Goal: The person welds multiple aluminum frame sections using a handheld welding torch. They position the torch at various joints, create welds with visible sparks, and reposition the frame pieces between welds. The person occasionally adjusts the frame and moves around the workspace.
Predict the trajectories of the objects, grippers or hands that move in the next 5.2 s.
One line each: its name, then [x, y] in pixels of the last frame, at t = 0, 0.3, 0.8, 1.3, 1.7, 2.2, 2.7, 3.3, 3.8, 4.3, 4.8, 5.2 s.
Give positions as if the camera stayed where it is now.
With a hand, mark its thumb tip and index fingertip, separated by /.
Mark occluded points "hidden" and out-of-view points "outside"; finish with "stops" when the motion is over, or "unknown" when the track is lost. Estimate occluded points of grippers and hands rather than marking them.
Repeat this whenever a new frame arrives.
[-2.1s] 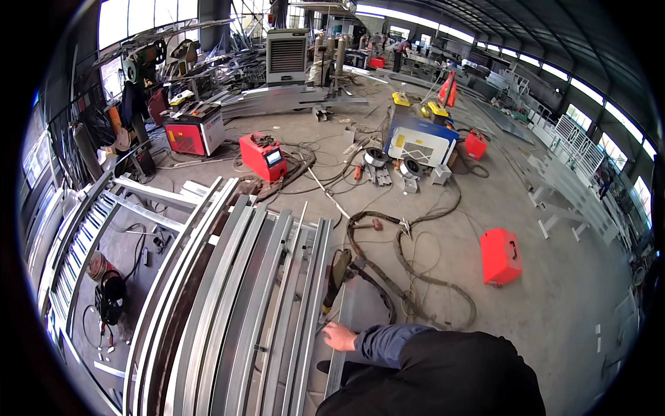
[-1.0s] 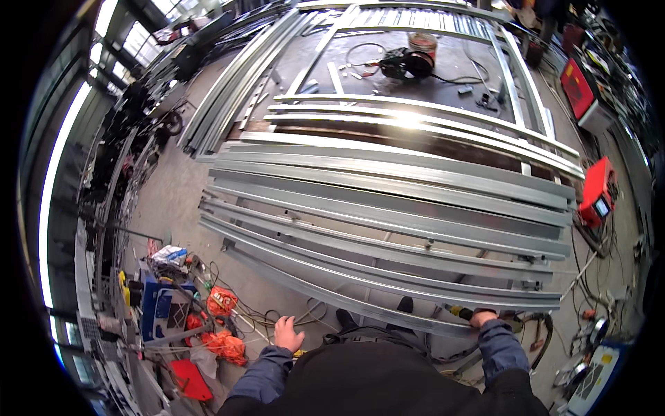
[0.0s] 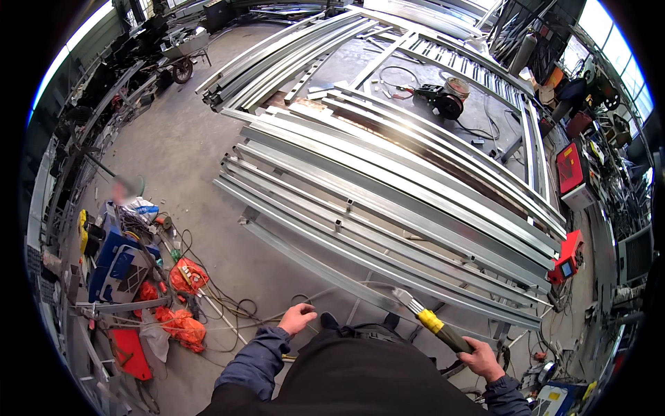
handheld welding torch with silver head and yellow-taped grip: [426, 317] [329, 271] [266, 223] [292, 180] [238, 160] [227, 191] [218, 190] [218, 191] [220, 194] [220, 195] [220, 195] [228, 191]
left hand: [316, 314]/[314, 307] [339, 322]/[352, 297] [333, 286]/[350, 266] [332, 253]/[344, 236] [276, 224]/[279, 194] [274, 207]/[273, 202] [274, 208]/[275, 201] [271, 207]/[273, 201] [270, 205]/[272, 198] [271, 206]/[272, 199] [269, 205]/[272, 197] [275, 210]/[274, 202]
right hand: [458, 355]/[459, 341] [378, 342]/[380, 316] [322, 246]/[306, 211] [292, 174]/[287, 180] [248, 159]/[249, 162] [233, 198]/[239, 196] [225, 200]/[232, 195] [225, 202]/[232, 200] [227, 206]/[235, 202] [227, 207]/[235, 203] [227, 207]/[235, 203] [234, 197]/[241, 194]

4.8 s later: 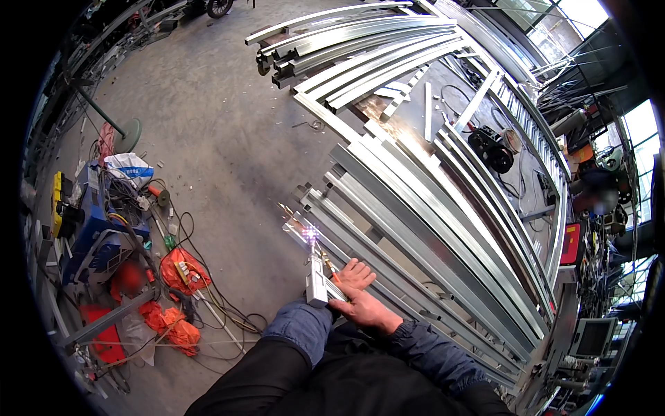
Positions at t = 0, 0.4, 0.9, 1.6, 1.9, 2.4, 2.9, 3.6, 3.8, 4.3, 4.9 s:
handheld welding torch with silver head and yellow-taped grip: [326, 291] [354, 303] [370, 256] [365, 253] [366, 254] [368, 256] [370, 258] [421, 276] [453, 269] [448, 244] [451, 243]
left hand: [365, 285]/[370, 275] [369, 288]/[368, 279] [363, 300]/[374, 285] [362, 303]/[373, 285] [362, 302]/[375, 284] [359, 303]/[373, 284] [361, 304]/[369, 286] [358, 302]/[373, 276] [358, 301]/[374, 273] [264, 367]/[248, 351] [220, 357]/[214, 351]
right hand: [331, 304]/[331, 288] [360, 309]/[353, 290] [375, 246]/[366, 267] [368, 240]/[364, 266] [370, 241]/[364, 266] [372, 243]/[365, 267] [373, 246]/[371, 272] [424, 272]/[412, 273] [456, 265]/[448, 267] [443, 256]/[462, 241] [435, 279]/[458, 274]

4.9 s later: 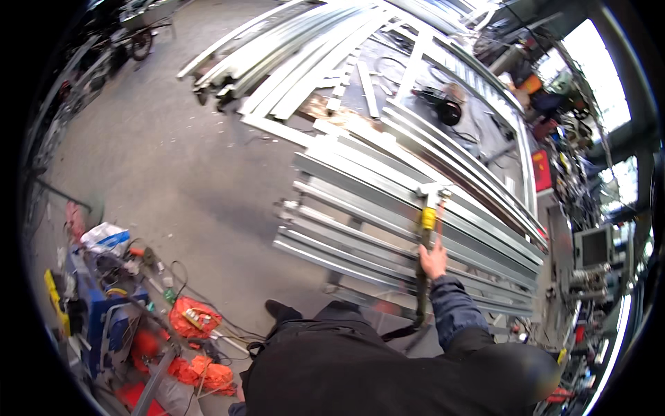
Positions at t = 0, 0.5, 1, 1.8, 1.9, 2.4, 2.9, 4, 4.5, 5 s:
left hand: [258, 381]/[251, 378] [188, 294]/[184, 291] [155, 283]/[158, 286] [87, 198]/[90, 204] [86, 190]/[89, 196] [73, 184]/[76, 191] [93, 157]/[99, 163] [96, 143]/[101, 148] stops
right hand: [424, 247]/[444, 237] [381, 175]/[392, 165] [131, 140]/[132, 141] [118, 106]/[120, 110] [105, 100]/[106, 103] unknown

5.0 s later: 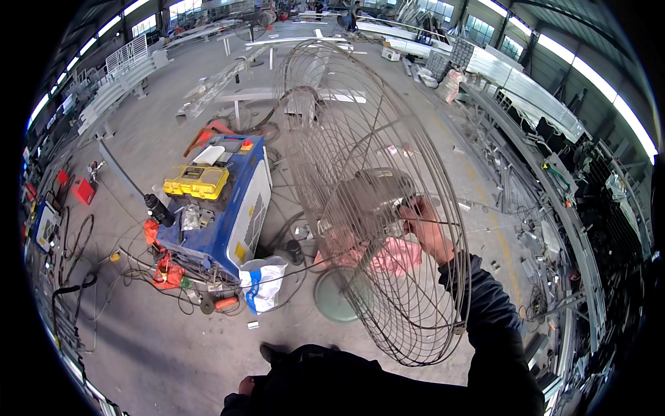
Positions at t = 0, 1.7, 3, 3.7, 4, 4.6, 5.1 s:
left hand: [261, 377]/[256, 375] [148, 378]/[152, 381] [67, 309]/[65, 314] [62, 306]/[61, 309] [65, 304]/[65, 309] [59, 298]/[60, 303] unknown
right hand: [406, 209]/[409, 210] [140, 287]/[147, 289] [77, 250]/[79, 250] unknown

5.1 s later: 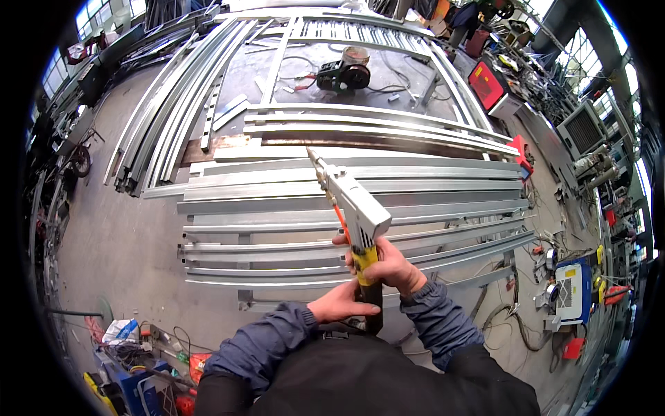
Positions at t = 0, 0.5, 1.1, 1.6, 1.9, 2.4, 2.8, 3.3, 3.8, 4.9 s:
handheld welding torch with silver head and yellow-taped grip: [363, 237] [414, 262] [447, 249] [397, 300] [378, 309] stops
left hand: [374, 307]/[377, 288] [421, 325]/[425, 312] [433, 307]/[431, 282] [400, 285]/[391, 258] [398, 280]/[393, 257] stops
right hand: [366, 275]/[342, 237] [408, 271]/[400, 250] [452, 248]/[428, 239] [407, 302]/[395, 288] [388, 314]/[383, 301] stops

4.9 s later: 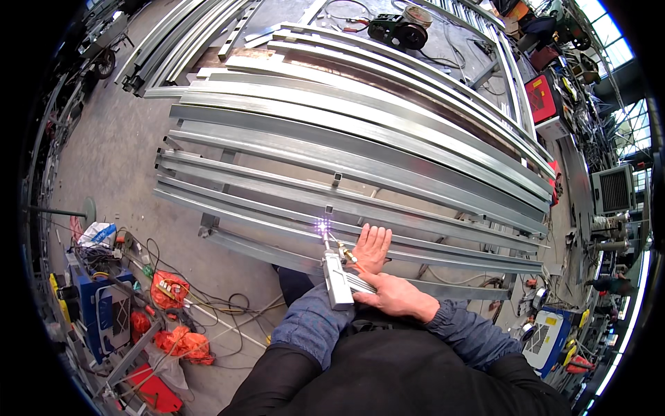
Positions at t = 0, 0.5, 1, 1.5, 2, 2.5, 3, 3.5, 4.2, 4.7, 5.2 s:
handheld welding torch with silver head and yellow-taped grip: [346, 285] [348, 286] [351, 286] [389, 282] [393, 228] [393, 218] [393, 219] [393, 220] [393, 220] [394, 220] [424, 233]
left hand: [385, 256]/[388, 230] [384, 255]/[388, 230] [384, 257]/[388, 230] [384, 253]/[388, 229] [384, 259]/[387, 244] [385, 259]/[389, 236] [381, 261]/[385, 239] [380, 264]/[384, 242] stops
right hand: [355, 297]/[359, 278] [357, 298]/[360, 279] [360, 298]/[361, 277] [392, 279]/[380, 274] [393, 224]/[389, 241] [389, 209]/[396, 234] [388, 210]/[394, 234] [388, 211]/[392, 234] [389, 211]/[394, 236] [390, 212]/[394, 235] [422, 233]/[417, 248]

